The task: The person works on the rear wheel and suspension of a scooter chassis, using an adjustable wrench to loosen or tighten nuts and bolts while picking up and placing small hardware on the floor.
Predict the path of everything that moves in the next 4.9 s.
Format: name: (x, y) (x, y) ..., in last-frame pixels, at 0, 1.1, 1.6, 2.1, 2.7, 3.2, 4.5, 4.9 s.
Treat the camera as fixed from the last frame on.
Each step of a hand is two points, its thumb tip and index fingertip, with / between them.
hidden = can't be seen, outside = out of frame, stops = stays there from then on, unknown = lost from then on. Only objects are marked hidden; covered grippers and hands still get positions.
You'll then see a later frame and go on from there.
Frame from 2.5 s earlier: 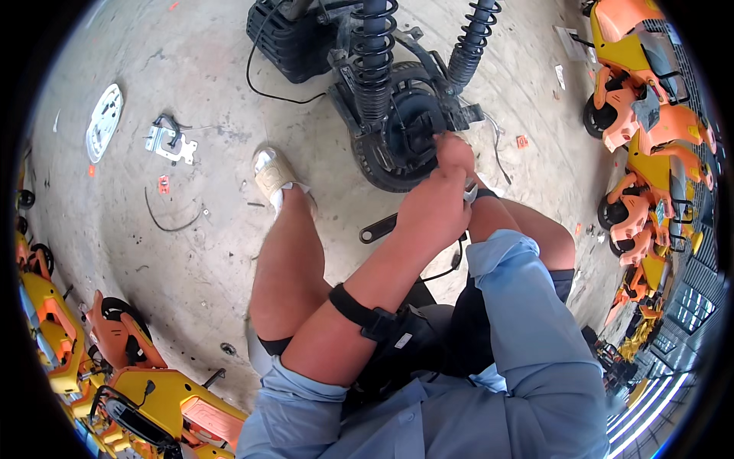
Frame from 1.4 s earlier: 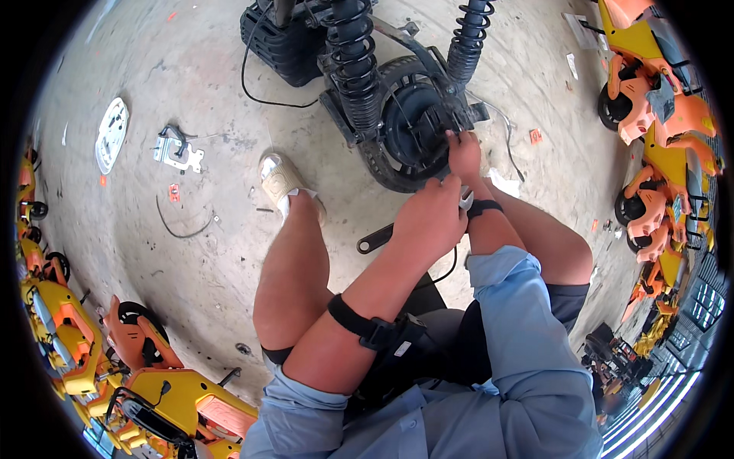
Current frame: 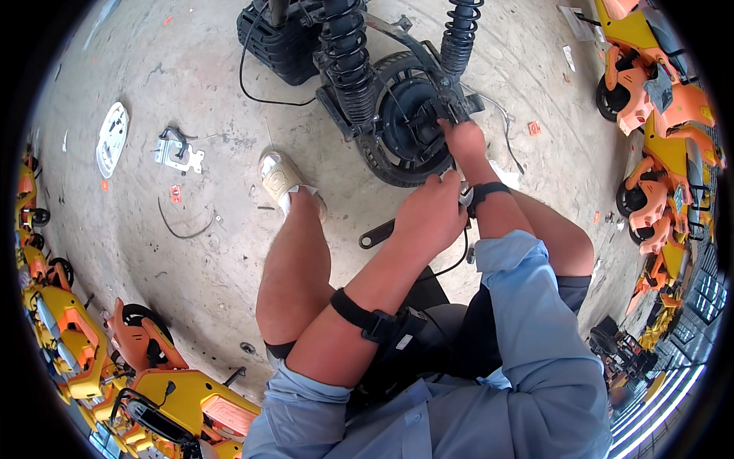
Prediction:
adjustable wrench with black handle: (391, 227) (385, 225) (381, 224) (385, 220) (371, 228) (359, 230) (357, 202) (351, 218)
left hand: (460, 210)/(450, 194) (451, 205)/(440, 191) (452, 200)/(439, 187) (428, 208)/(415, 193) (413, 224)/(405, 199) (410, 222)/(400, 179) (373, 207)/(357, 187) (382, 209)/(371, 190)
right hand: (439, 121)/(454, 132) (445, 120)/(451, 118) (453, 148)/(448, 156) (435, 182)/(430, 182) (429, 164)/(405, 171) (406, 168)/(397, 159) (401, 163)/(401, 142) (397, 169)/(405, 149)

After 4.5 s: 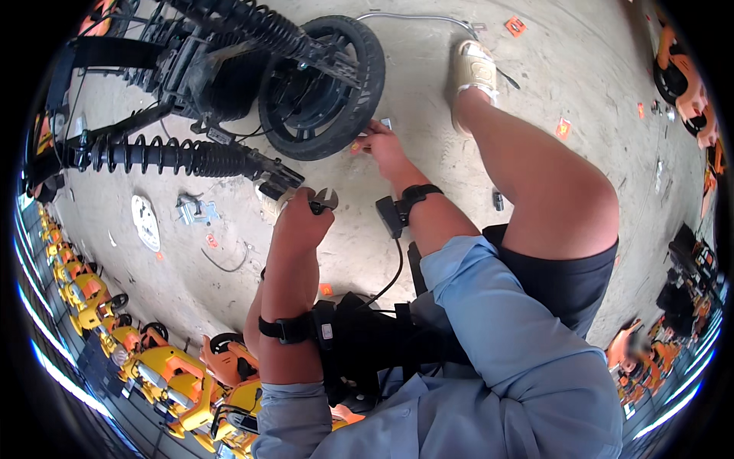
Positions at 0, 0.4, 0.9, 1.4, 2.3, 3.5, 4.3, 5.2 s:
adjustable wrench with black handle: (312, 213) (305, 234) (300, 241) (308, 243) (324, 236) (325, 248) (320, 250) (306, 238)
left hand: (326, 213)/(311, 196) (331, 214)/(319, 196) (333, 223)/(319, 202) (340, 227)/(325, 203) (370, 219)/(354, 197) (379, 226)/(361, 191) (373, 221)/(357, 199) (364, 210)/(349, 182)
right hand: (363, 142)/(358, 119) (373, 143)/(374, 119) (355, 128)/(351, 106) (355, 132)/(357, 116) (387, 136)/(371, 96) (404, 172)/(401, 130) (416, 158)/(414, 119) (412, 137)/(419, 123)

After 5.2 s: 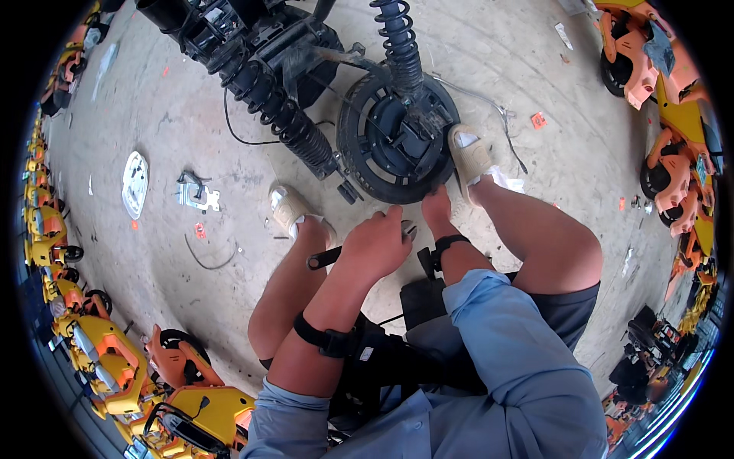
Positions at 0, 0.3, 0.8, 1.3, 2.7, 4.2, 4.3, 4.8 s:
adjustable wrench with black handle: (341, 252) (340, 256) (351, 252) (356, 249) (364, 247) (349, 247) (349, 248) (350, 254)
right hand: (430, 192)/(438, 182) (433, 174)/(433, 173) (438, 146)/(443, 140) (443, 134)/(448, 134) (429, 139)/(434, 131) (425, 130)/(433, 139) (425, 131)/(433, 140) (422, 139)/(430, 135)

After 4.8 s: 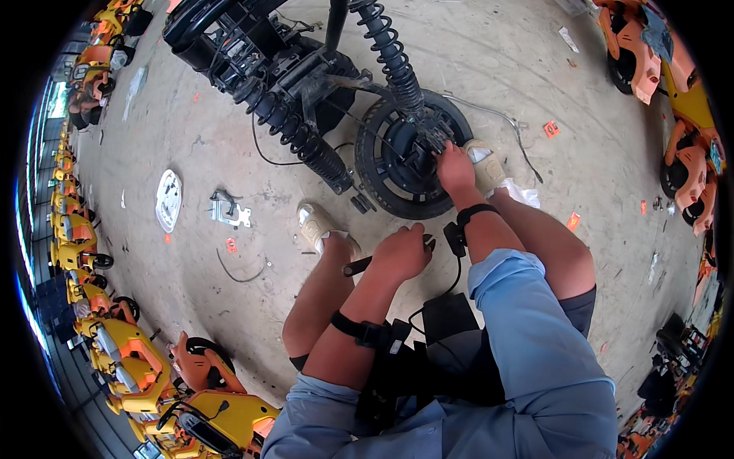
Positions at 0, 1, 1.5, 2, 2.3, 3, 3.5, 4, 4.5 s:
adjustable wrench with black handle: (369, 263) (371, 266) (373, 265) (371, 265) (373, 263) (377, 257) (383, 253) (382, 260) (369, 265)
right hand: (438, 154)/(446, 151) (436, 153)/(449, 149) (434, 151)/(451, 150) (442, 153)/(450, 148) (442, 153)/(449, 149) (445, 155)/(457, 153) stops

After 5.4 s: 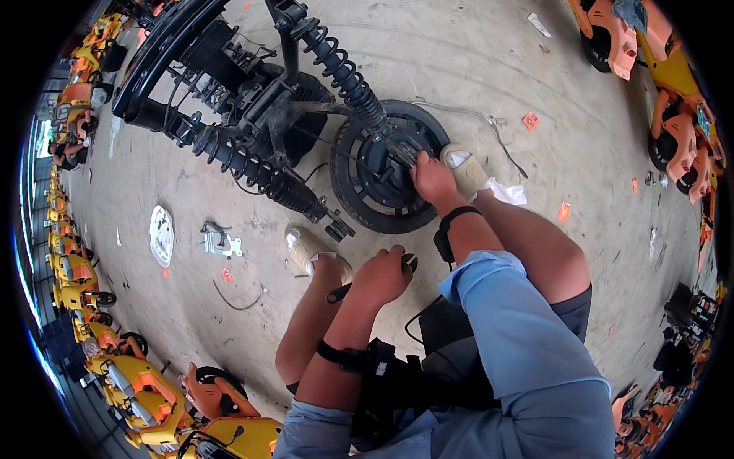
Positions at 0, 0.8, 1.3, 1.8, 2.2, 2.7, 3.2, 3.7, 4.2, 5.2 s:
adjustable wrench with black handle: (353, 286) (349, 289) (335, 284) (336, 286) (325, 298) (322, 295) (341, 286) (356, 282) (349, 281) (341, 280)
left hand: (407, 270)/(399, 255) (402, 271)/(393, 256) (390, 261)/(377, 247) (389, 262)/(377, 247) (375, 273)/(364, 260) (374, 271)/(362, 257) (390, 264)/(379, 254) (403, 263)/(395, 251) (399, 262)/(388, 250) (391, 260)/(380, 249)
right hand: (413, 165)/(423, 163) (409, 171)/(421, 174) (414, 166)/(426, 166) (413, 169)/(432, 158) (416, 171)/(439, 170) (414, 163)/(434, 170) (418, 158)/(430, 161) (416, 164)/(433, 158) (419, 168)/(437, 165) (429, 156)/(435, 164)

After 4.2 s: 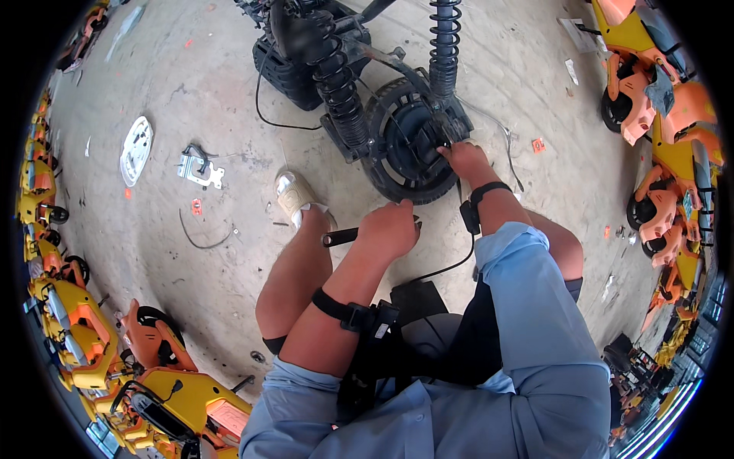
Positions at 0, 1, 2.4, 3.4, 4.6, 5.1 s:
adjustable wrench with black handle: (356, 235) (350, 232) (373, 225) (384, 225) (390, 223) (389, 222)
left hand: (413, 228)/(402, 213) (409, 222)/(398, 210) (424, 222)/(418, 209) (424, 223)/(423, 208) (428, 221)/(425, 209) (431, 219)/(428, 209)
right hand: (439, 149)/(453, 152) (443, 143)/(444, 153) (448, 150)/(451, 150) (448, 141)/(462, 149) (454, 130)/(459, 151) (450, 135)/(463, 148)

